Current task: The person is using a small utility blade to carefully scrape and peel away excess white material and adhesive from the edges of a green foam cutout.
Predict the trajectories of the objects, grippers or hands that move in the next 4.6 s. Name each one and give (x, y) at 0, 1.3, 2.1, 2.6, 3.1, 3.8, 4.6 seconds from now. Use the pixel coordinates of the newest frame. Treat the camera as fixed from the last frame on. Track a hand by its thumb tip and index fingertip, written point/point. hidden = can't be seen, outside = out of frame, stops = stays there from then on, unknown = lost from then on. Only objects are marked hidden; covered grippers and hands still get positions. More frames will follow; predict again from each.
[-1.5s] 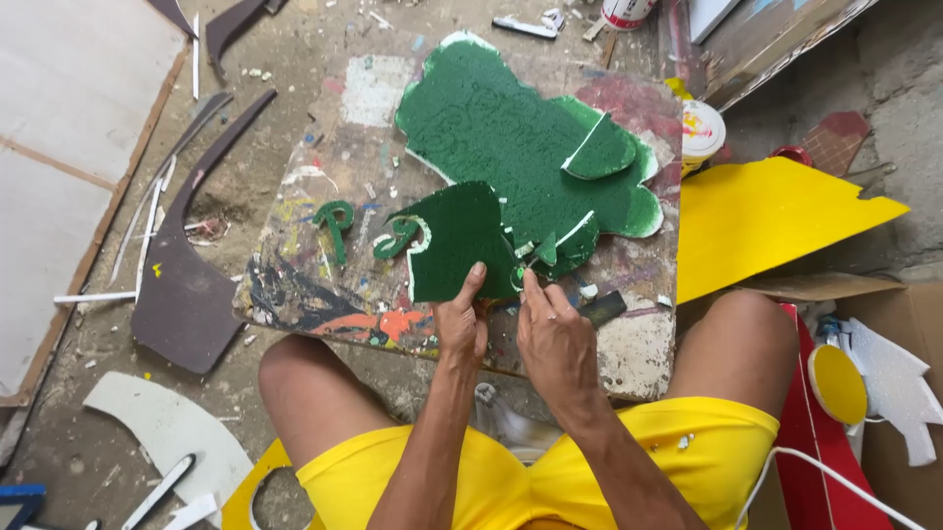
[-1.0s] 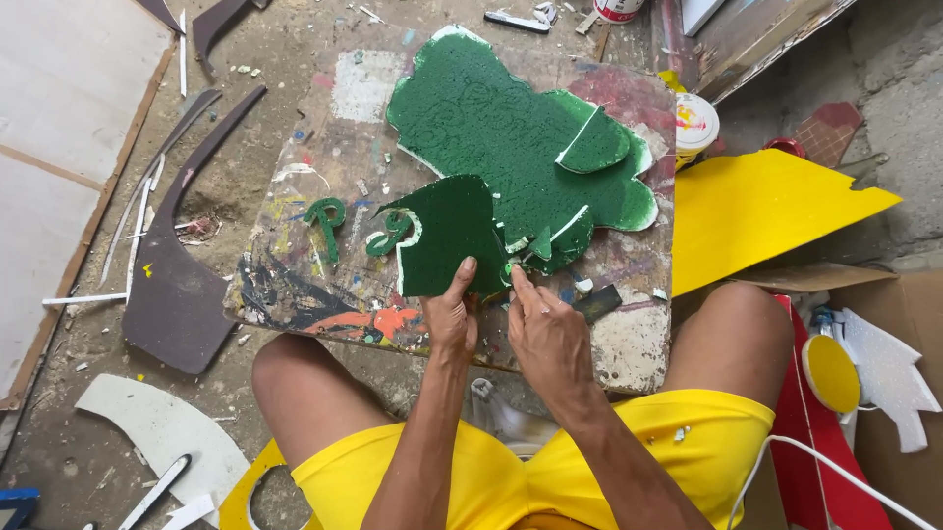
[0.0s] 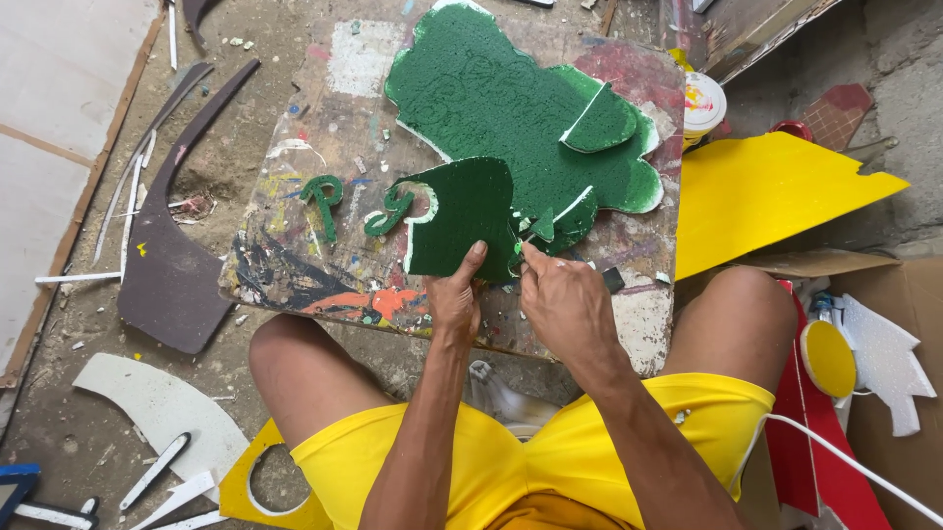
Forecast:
green-handled utility knife: (519, 247) (536, 252) (530, 248) (527, 250) (526, 249) (543, 261) (524, 266)
right hand: (530, 270)/(525, 248) (564, 257)/(548, 251) (553, 264)/(541, 247) (549, 266)/(538, 248) (542, 254)/(531, 239) (564, 265)/(550, 251) (533, 294)/(525, 265)

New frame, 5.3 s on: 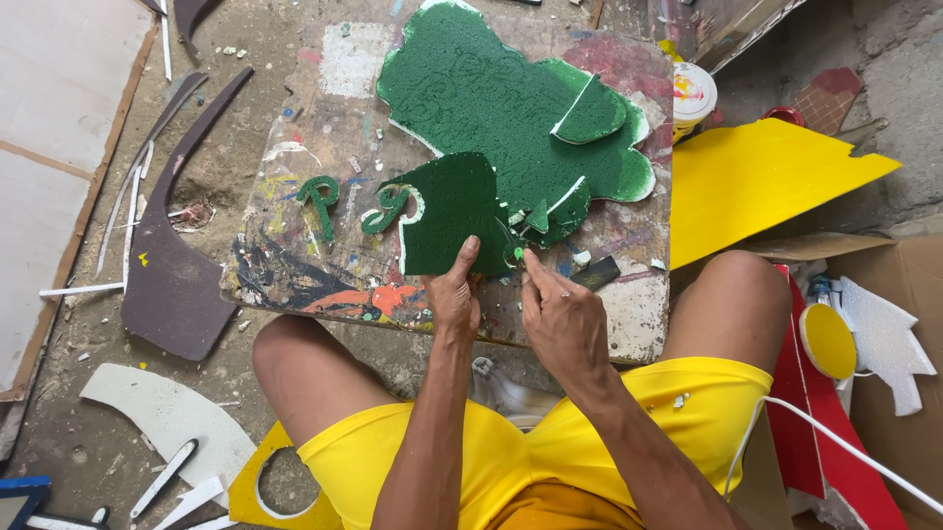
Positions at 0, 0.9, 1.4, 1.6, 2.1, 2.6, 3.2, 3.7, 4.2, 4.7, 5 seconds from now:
dark green foam sheet with curved notch: (454, 215) (474, 215) (463, 218) (468, 225) (439, 221) (432, 219) (427, 221) (430, 217) (437, 217) stops
green-handled utility knife: (520, 253) (520, 243) (579, 196) (537, 212) (563, 191) (516, 243) (512, 226) (506, 246) (506, 249) (509, 248) (503, 255)
left hand: (483, 237)/(450, 224) (494, 249)/(461, 227) (487, 242)/(457, 219) (484, 251)/(458, 226) (458, 252)/(438, 234) (452, 247)/(431, 235) (451, 249)/(427, 236) (457, 245)/(433, 233) (466, 243)/(440, 231) (472, 245)/(448, 231) (467, 239)/(442, 231)
right hand: (532, 279)/(525, 252) (539, 254)/(531, 241) (596, 212)/(596, 205) (527, 220)/(550, 207) (570, 205)/(573, 197) (524, 264)/(526, 238) (518, 252)/(519, 221) (514, 274)/(512, 240) (513, 279)/(514, 248) (526, 267)/(516, 250) (528, 272)/(513, 255)

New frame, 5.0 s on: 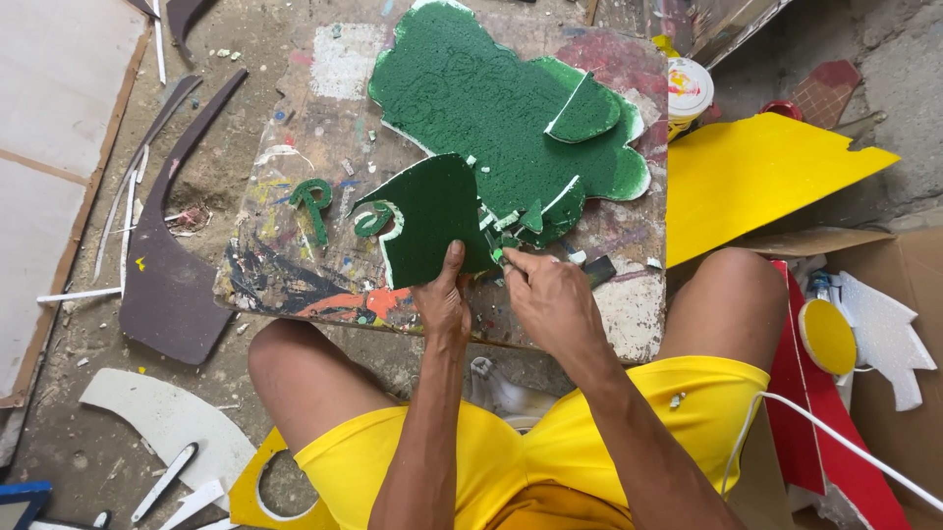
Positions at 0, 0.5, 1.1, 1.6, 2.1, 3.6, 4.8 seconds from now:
dark green foam sheet with curved notch: (433, 219) (444, 214) (443, 216) (422, 214) (490, 244) (495, 258) (498, 236)
green-handled utility knife: (498, 255) (499, 234) (494, 249) (488, 297) (602, 230) (501, 230) (514, 236)
left hand: (463, 238)/(437, 231) (468, 252)/(443, 235) (467, 246)/(438, 235) (443, 241)/(421, 237) (481, 282)/(465, 256) (485, 240)/(459, 232) (481, 231)/(457, 215)
right hand: (523, 272)/(508, 255) (519, 246)/(511, 236) (500, 269)/(499, 245) (501, 326)/(495, 298) (611, 247)/(608, 235) (520, 245)/(506, 232) (535, 253)/(514, 237)

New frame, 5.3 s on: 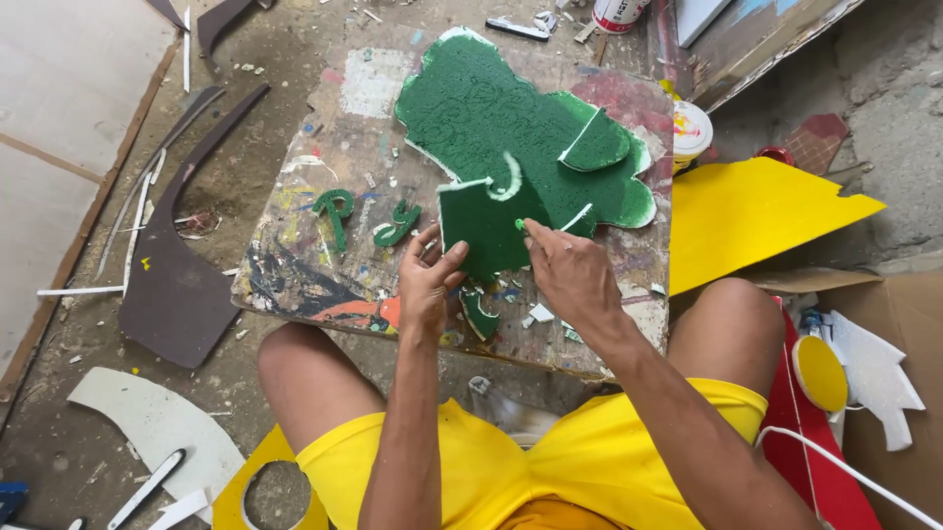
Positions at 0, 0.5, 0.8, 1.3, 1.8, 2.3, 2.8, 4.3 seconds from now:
dark green foam sheet with curved notch: (495, 224) (485, 232) (491, 235) (489, 236) (492, 236) (491, 234) (491, 233) (513, 196)
green-handled utility knife: (520, 224) (507, 236) (519, 252) (518, 260) (517, 264) (516, 266) (521, 276) (528, 246)
left hand: (467, 246)/(443, 228) (494, 250)/(472, 244) (497, 253)/(475, 246) (495, 256)/(474, 246) (498, 254)/(477, 246) (498, 251)/(477, 243) (499, 254)/(478, 244) (478, 213)/(439, 187)
right hand: (533, 243)/(522, 225) (522, 256)/(509, 240) (536, 267)/(523, 254) (534, 277)/(528, 265) (531, 281)/(528, 276) (529, 281)/(533, 286) (541, 290)/(545, 293) (546, 261)/(536, 248)

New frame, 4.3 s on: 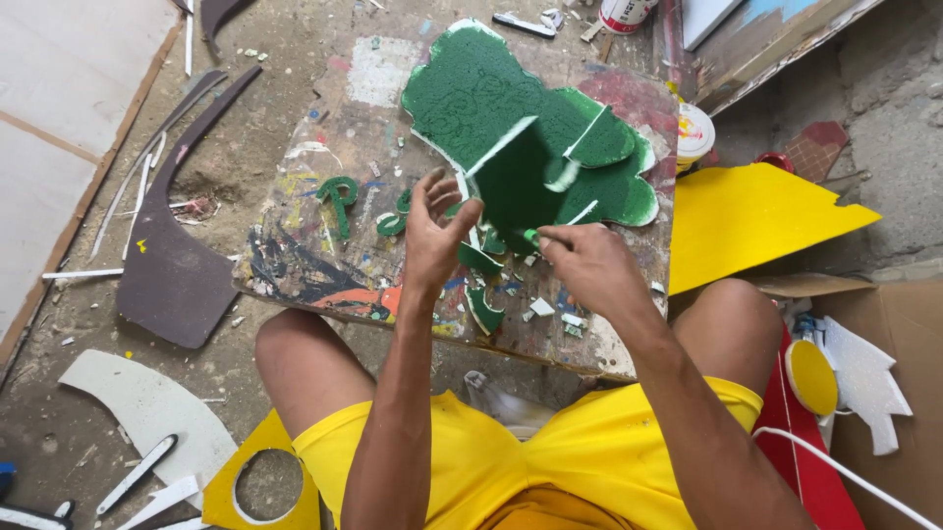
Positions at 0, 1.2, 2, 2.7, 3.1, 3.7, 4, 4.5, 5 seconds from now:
dark green foam sheet with curved notch: (519, 184) (525, 204) (521, 207) (534, 214) (532, 218) (512, 229) (492, 298) (507, 323) (506, 321)
green-handled utility knife: (532, 236) (504, 248) (538, 260) (567, 259) (566, 259) (560, 282) (609, 268) (537, 262) (541, 260)
left hand: (484, 200)/(443, 173) (490, 246)/(489, 239) (493, 245)/(485, 239) (490, 250)/(491, 240) (482, 249)/(487, 240) (470, 251)/(460, 236) (467, 261)/(463, 241) (516, 287)/(495, 248) (512, 281)/(493, 241)
right hand: (550, 251)/(539, 238) (514, 252)/(509, 242) (548, 280)/(548, 264) (553, 269)/(565, 259) (547, 270)/(559, 262) (541, 291)/(545, 286) (592, 272)/(586, 264) (530, 284)/(525, 279) (530, 283)/(527, 282)

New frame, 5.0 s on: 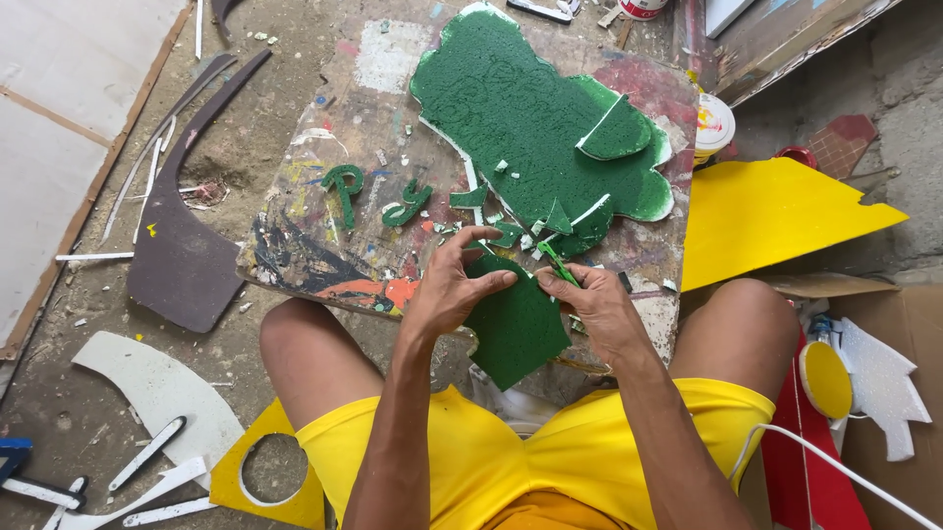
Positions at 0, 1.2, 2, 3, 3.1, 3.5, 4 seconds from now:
dark green foam sheet with curved notch: (514, 319) (504, 257) (520, 226) (555, 262) (552, 264) (534, 244) (535, 232)
green-handled utility knife: (553, 258) (547, 261) (565, 245) (620, 205) (616, 206) (551, 239) (517, 256)
left hand: (522, 279)/(504, 237) (468, 230)/(462, 225) (479, 250)/(474, 237) (514, 279)/(516, 255) (514, 265)/(514, 249) (497, 249)/(497, 242) (500, 247)/(494, 241)
right hand: (540, 281)/(537, 280) (557, 285)/(555, 266) (571, 263)/(567, 259) (595, 222)/(608, 210) (591, 224)/(603, 210) (562, 264)/(561, 240) (523, 282)/(518, 253)

